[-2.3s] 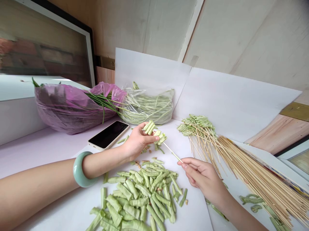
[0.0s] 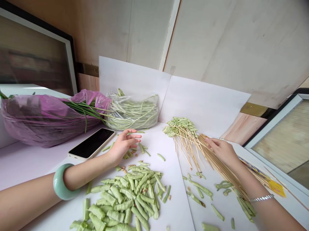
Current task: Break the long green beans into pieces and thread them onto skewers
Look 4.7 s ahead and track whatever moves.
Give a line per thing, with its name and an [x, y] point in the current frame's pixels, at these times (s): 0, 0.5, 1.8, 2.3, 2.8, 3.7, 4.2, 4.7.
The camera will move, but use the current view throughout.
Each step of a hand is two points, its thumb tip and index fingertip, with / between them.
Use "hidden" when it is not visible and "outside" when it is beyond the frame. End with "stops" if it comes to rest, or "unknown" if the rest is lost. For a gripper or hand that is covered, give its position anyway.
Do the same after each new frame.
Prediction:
left hand: [140, 138]/[136, 132] [141, 139]/[137, 134] [141, 142]/[138, 136] [135, 153]/[146, 152] [138, 152]/[141, 155] [141, 168]/[139, 172] [124, 144]/[123, 144] unknown
right hand: [207, 140]/[206, 145] [212, 158]/[215, 159] [210, 167]/[216, 169] unknown

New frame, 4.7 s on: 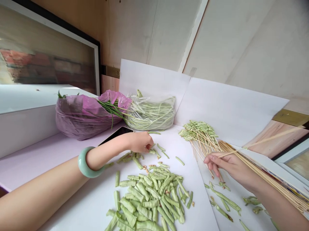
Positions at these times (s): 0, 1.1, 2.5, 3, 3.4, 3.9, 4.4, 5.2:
bamboo skewer: [251, 145] [226, 186] [194, 167] [205, 155] [204, 156] [203, 157] [205, 158] [206, 160]
thick green bean piece: hidden [173, 156] [182, 161] [199, 152] [198, 153] [196, 154] [198, 155] [198, 157]
right hand: [206, 156]/[205, 167] [196, 163]/[188, 169] [194, 163]/[198, 171] [211, 154]/[215, 160] [211, 154]/[213, 160] [210, 156]/[213, 164] [212, 156]/[214, 164] [211, 163]/[216, 169]

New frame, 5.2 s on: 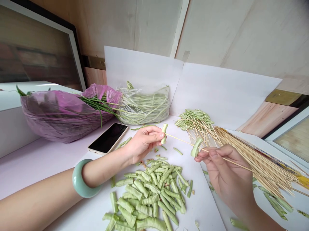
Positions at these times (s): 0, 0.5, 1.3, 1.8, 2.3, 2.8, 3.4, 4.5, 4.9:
bamboo skewer: [205, 150] [197, 154] [204, 147] [202, 148] [201, 149] [200, 150] [200, 150] [201, 146] [199, 148]
thick green bean piece: [196, 148] [190, 151] [197, 144] [194, 145] [193, 146] [193, 147] [193, 148] [196, 144] [193, 146]
green bean piece: [164, 133] [171, 142] [192, 142] [190, 144] [189, 144] [189, 145] [189, 146] [191, 141] [188, 144]
green bean piece: hidden hidden hidden hidden hidden [156, 134] [160, 136] [184, 138] [181, 141]
left hand: [167, 135]/[163, 136] [174, 146]/[170, 144] [131, 139]/[131, 137] [130, 142]/[134, 141] [133, 140]/[137, 139] [163, 132]/[159, 128] [166, 137]/[162, 137] [147, 137]/[149, 136] [135, 151]/[137, 148]
right hand: [211, 153]/[216, 158] [203, 154]/[207, 162] [210, 145]/[214, 150] [206, 147]/[211, 151] [206, 147]/[211, 152] [206, 149]/[210, 155] [205, 150]/[209, 156] [207, 147]/[212, 152] [205, 149]/[210, 154]

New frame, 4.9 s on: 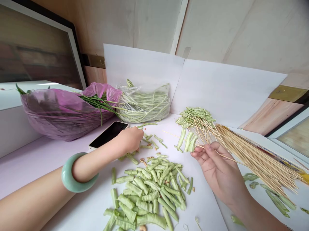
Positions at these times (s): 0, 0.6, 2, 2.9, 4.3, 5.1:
bamboo skewer: [199, 146] [197, 147] [202, 153] [208, 166] [198, 149] [198, 151]
thick green bean piece: [193, 143] [193, 145] [196, 150] [187, 157] [192, 146] [192, 148]
green bean piece: [188, 142] [189, 142] [191, 146] [182, 154] [188, 144] [188, 145]
green bean piece: [182, 139] [181, 140] [182, 143] [175, 150] [181, 142] [180, 143]
green bean piece: hidden [159, 132] [162, 133] [170, 147] [177, 139] [177, 141]
thin green bean piece: hidden hidden hidden hidden [153, 126] [160, 132]
left hand: [135, 149]/[137, 146] [164, 133]/[159, 129] [168, 136]/[161, 130] [176, 153]/[165, 145] [156, 128]/[153, 128] [164, 135]/[162, 133]
right hand: [205, 146]/[210, 151] [207, 149]/[211, 155] [210, 157]/[214, 163] [201, 162]/[203, 169] [205, 152]/[209, 156] [205, 154]/[210, 158]

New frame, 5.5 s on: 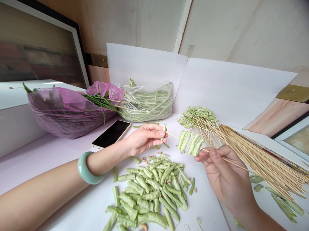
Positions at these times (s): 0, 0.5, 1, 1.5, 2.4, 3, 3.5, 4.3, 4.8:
bamboo skewer: [203, 150] [201, 150] [200, 151] [200, 155] [207, 145] [205, 146] [202, 147] [200, 149] [196, 151]
thick green bean piece: [197, 148] [197, 147] [196, 148] [190, 150] [202, 141] [201, 143] [197, 144] [195, 146] [191, 149]
green bean piece: [193, 144] [192, 145] [191, 146] [186, 147] [197, 138] [196, 140] [193, 142] [191, 144] [186, 146]
green bean piece: [185, 142] [185, 142] [184, 142] [179, 145] [190, 135] [189, 136] [186, 139] [184, 141] [180, 145]
green bean piece: [181, 140] [181, 140] [179, 140] [175, 143] [185, 133] [185, 135] [182, 137] [180, 140] [176, 144]
thin green bean piece: [164, 132] [165, 133] [167, 133] [171, 139] [180, 132] [179, 133] [177, 135] [175, 138] [172, 140]
short green bean piece: hidden hidden hidden hidden hidden [162, 129] [163, 128] [166, 133] [169, 140]
left hand: [165, 135]/[164, 132] [167, 136]/[164, 135] [170, 140]/[169, 139] [175, 143]/[169, 144] [159, 169]/[165, 167] [166, 136]/[161, 131] [167, 134]/[162, 130] [173, 141]/[167, 134] [177, 148]/[170, 141]
right hand: [210, 153]/[217, 158] [209, 150]/[214, 159] [206, 153]/[211, 160] [202, 153]/[208, 163] [214, 146]/[219, 152] [213, 148]/[219, 153] [210, 149]/[215, 154] [207, 150]/[211, 155] [202, 152]/[207, 159]

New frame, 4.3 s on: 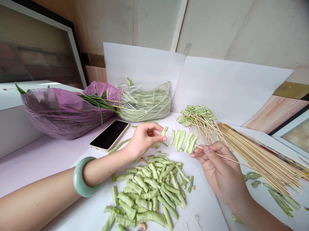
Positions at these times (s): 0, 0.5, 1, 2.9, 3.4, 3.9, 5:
bamboo skewer: [198, 147] [194, 150] [192, 148] [212, 128] hidden hidden hidden
short green bean piece: [164, 132] [167, 139] [167, 137] hidden hidden hidden hidden
left hand: [171, 140]/[165, 133] [175, 147]/[168, 140] [173, 139]/[168, 138] [163, 126]/[160, 127] [165, 129]/[161, 130] [166, 131]/[162, 132] [159, 154]/[159, 158]
right hand: [205, 148]/[209, 153] [199, 150]/[205, 157] [198, 147]/[201, 151] [228, 135]/[231, 143] unknown

